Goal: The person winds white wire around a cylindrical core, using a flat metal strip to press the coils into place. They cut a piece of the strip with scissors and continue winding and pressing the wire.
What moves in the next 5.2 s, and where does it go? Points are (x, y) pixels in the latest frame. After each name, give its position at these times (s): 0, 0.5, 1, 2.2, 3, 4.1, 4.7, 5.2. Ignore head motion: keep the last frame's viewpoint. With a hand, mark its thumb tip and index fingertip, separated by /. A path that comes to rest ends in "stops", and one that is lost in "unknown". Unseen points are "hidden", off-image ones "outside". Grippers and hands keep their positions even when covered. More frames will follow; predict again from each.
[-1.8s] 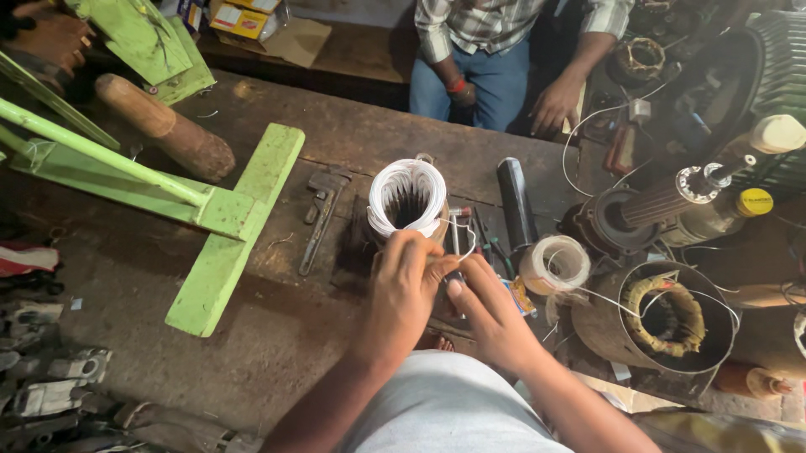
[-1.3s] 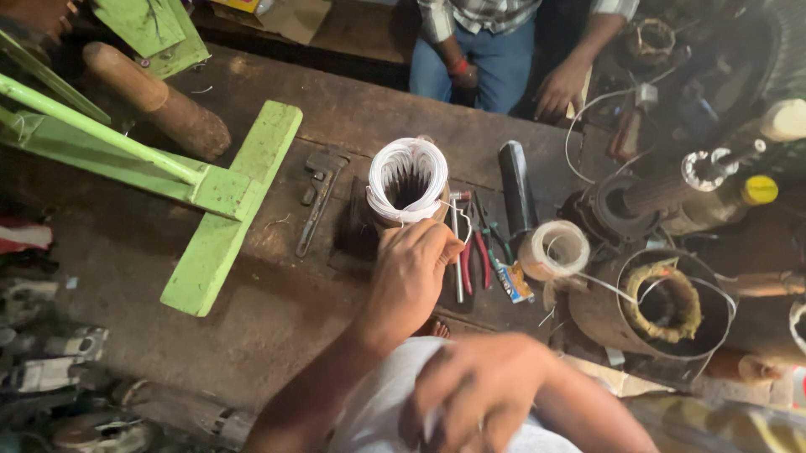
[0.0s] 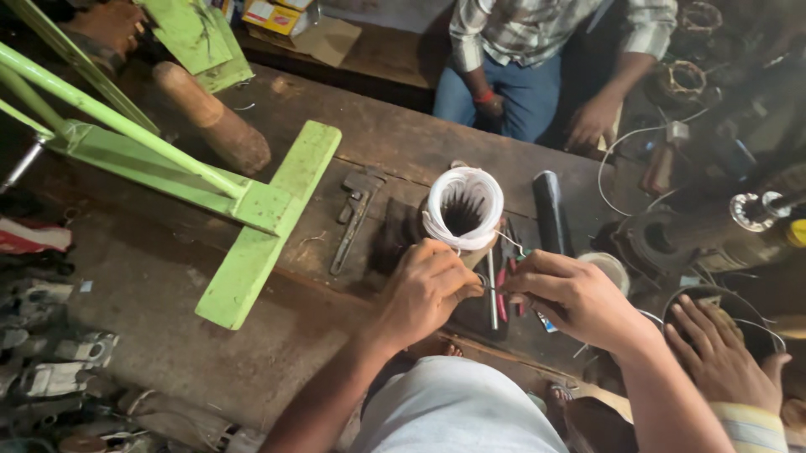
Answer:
curled black rubber tape sheet: (552, 214) (552, 214) (546, 203) (530, 245) (386, 258) (306, 107) (345, 145) (344, 256)
white lead wire: (506, 244) (525, 235) stops
left hand: (476, 293)/(472, 283) (432, 205)/(388, 131) (413, 189)/(406, 155) (503, 271)/(489, 204) (349, 283)/(359, 242) (302, 140)/(308, 118) (333, 177)/(338, 153) (338, 279)/(342, 254)
right hand: (527, 305)/(505, 283) (598, 199)/(599, 188) (536, 247)/(566, 230) (558, 298)/(583, 249) (381, 295)/(415, 249) (410, 315)/(420, 294) (441, 344)/(452, 323) (442, 338)/(450, 315)

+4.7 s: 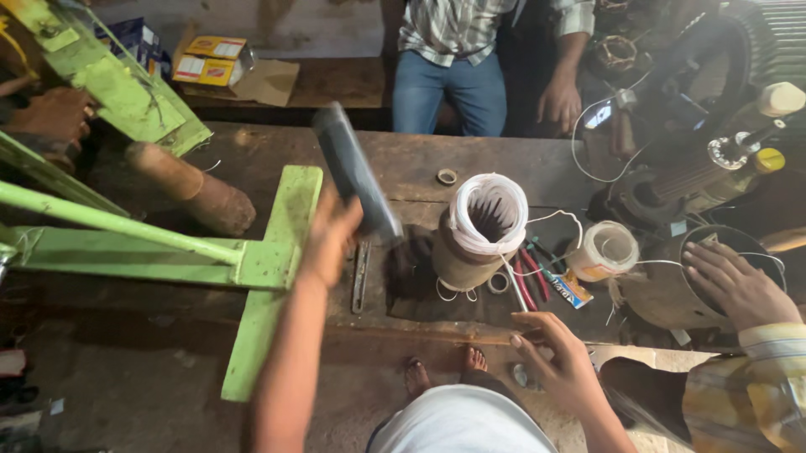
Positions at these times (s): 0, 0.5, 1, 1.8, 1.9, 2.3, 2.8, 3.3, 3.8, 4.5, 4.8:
curled black rubber tape sheet: (356, 174) (384, 288) (407, 305) (408, 318) (406, 313) (396, 277) (405, 248) (343, 221) (328, 178) (343, 186) (351, 187)
brass-handled scissors: hidden hidden hidden (418, 79) (435, 93) (470, 85) (547, 101) (400, 292) (434, 308) (425, 291) (427, 290)
left hand: (358, 208)/(350, 183) (385, 309)/(376, 284) (401, 320)/(386, 290) (405, 332)/(388, 305) (405, 329)/(389, 304) (407, 295)/(388, 277) (411, 265)/(394, 240) (370, 252)/(350, 236) (370, 215)/(365, 193) (384, 226)/(373, 195) (390, 227)/(380, 198)
right hand: (515, 341)/(516, 318) (514, 334)/(512, 310) (538, 330)/(533, 305) (449, 108)/(447, 63) (436, 134)/(420, 92) (464, 71)/(464, 80) (583, 88)/(577, 81) (437, 344)/(438, 322) (453, 363)/(447, 350) (426, 336)/(420, 317) (421, 335)/(422, 315)

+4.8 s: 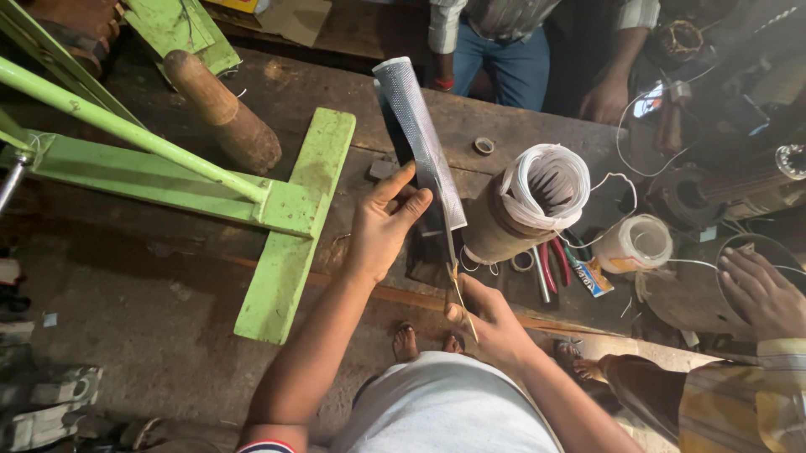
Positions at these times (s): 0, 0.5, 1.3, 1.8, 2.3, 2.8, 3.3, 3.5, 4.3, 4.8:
curled black rubber tape sheet: (419, 142) (436, 171) (448, 194) (447, 202) (435, 204) (417, 198) (433, 193) stops
brass-handled scissors: (453, 268) (457, 266) (454, 255) (453, 257) (451, 248) (425, 210) (427, 256) (421, 238) (414, 239) (411, 238)
narrow black tape strip: hidden hidden hidden hidden hidden hidden (395, 178) (394, 196) (383, 208) (371, 210)
left hand: (427, 198)/(419, 167) (434, 199)/(425, 156) (437, 203)/(428, 160) (433, 185)/(428, 152) (436, 187)/(429, 186) (413, 176)/(413, 180) (389, 184)/(380, 175) (392, 200)/(387, 194) (387, 208)/(384, 207) (380, 210)/(376, 207)
right hand: (442, 312)/(440, 294) (453, 309)/(443, 296) (447, 295)/(437, 291) (447, 297)/(441, 298) (442, 289)/(448, 298) (421, 230)/(427, 248) (432, 288)/(430, 300) (419, 265)/(418, 282) (409, 261)/(414, 283) (403, 256)/(406, 276)

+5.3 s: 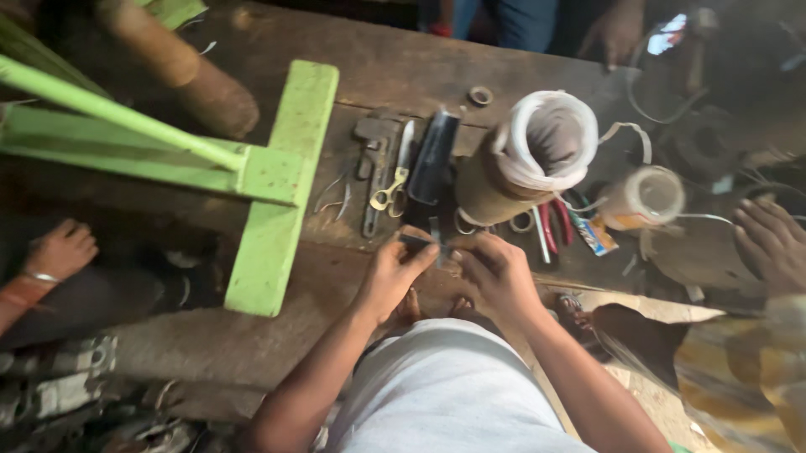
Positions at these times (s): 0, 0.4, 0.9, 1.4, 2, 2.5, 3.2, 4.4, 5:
narrow black tape strip: (436, 247) (519, 278) (565, 285) (586, 293) (616, 287) (613, 277) (582, 278) (596, 239) (574, 245)
white lead wire: (646, 147) (646, 147) (646, 147) (646, 147) (646, 147) (646, 147) (646, 147) (651, 200) (631, 197)
left hand: (433, 248)/(432, 245) (496, 275)/(495, 276) (559, 286)/(563, 288) (582, 298)/(582, 294) (585, 297)/(575, 294) (626, 301)/(613, 274) (568, 251)/(565, 253) (592, 243)/(582, 229) (580, 244)/(578, 223)
right hand: (457, 260)/(453, 246) (548, 285)/(548, 264) (573, 297)/(571, 280) (587, 314)/(591, 290) (656, 282)/(648, 276) (618, 286)/(609, 282) (607, 295)/(600, 289) (611, 258)/(597, 245) (572, 235)/(562, 227)

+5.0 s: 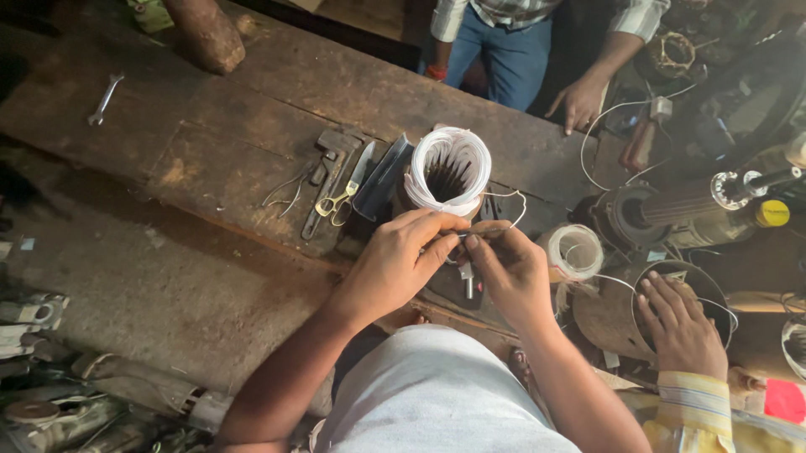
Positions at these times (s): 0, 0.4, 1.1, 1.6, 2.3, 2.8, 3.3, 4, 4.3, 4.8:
narrow black tape strip: (465, 245) (463, 245) (466, 274) (461, 202) (459, 212) (456, 188) (464, 213) (455, 188) (465, 233) (458, 177)
white lead wire: (520, 209) (523, 208) (521, 212) (518, 210) (513, 206) (515, 206) (517, 206) (497, 203) (517, 209) (517, 213)
left hand: (457, 238)/(461, 220) (453, 240)/(463, 224) (455, 242)/(463, 231) (469, 250)/(459, 233) (451, 247)/(461, 235) (460, 244)/(461, 229) (454, 243)/(469, 232) (468, 243)/(467, 225) (456, 237)/(468, 223) (465, 243)/(470, 220)
right hand: (472, 240)/(467, 233) (472, 242)/(467, 236) (471, 260)/(469, 256) (475, 206)/(474, 197) (484, 244)/(472, 239) (480, 211)/(482, 200) (483, 246)/(468, 239) (484, 213)/(488, 189) (482, 236)/(466, 246) (479, 196)/(481, 187)

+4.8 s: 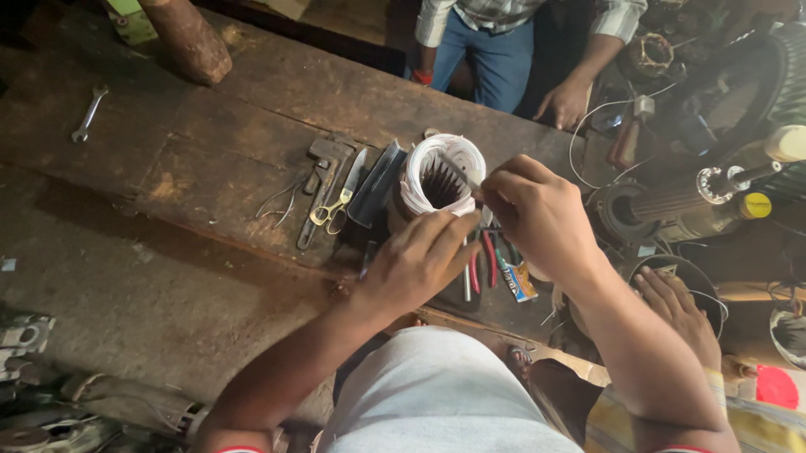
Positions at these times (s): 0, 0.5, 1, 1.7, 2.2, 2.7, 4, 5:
narrow black tape strip: (460, 176) (469, 256) (478, 226) (488, 183) (464, 259) (459, 204) (468, 234) (481, 236)
white lead wire: (517, 210) (518, 214) (497, 206) (511, 208) (521, 210) hidden (512, 208) (497, 211)
right hand: (480, 195)/(482, 186) (482, 242)/(484, 244) (498, 211)/(499, 178) (483, 205)/(488, 138) (487, 237)/(481, 250) (495, 209)/(488, 196) (491, 265)/(475, 255) (502, 243)/(493, 213)

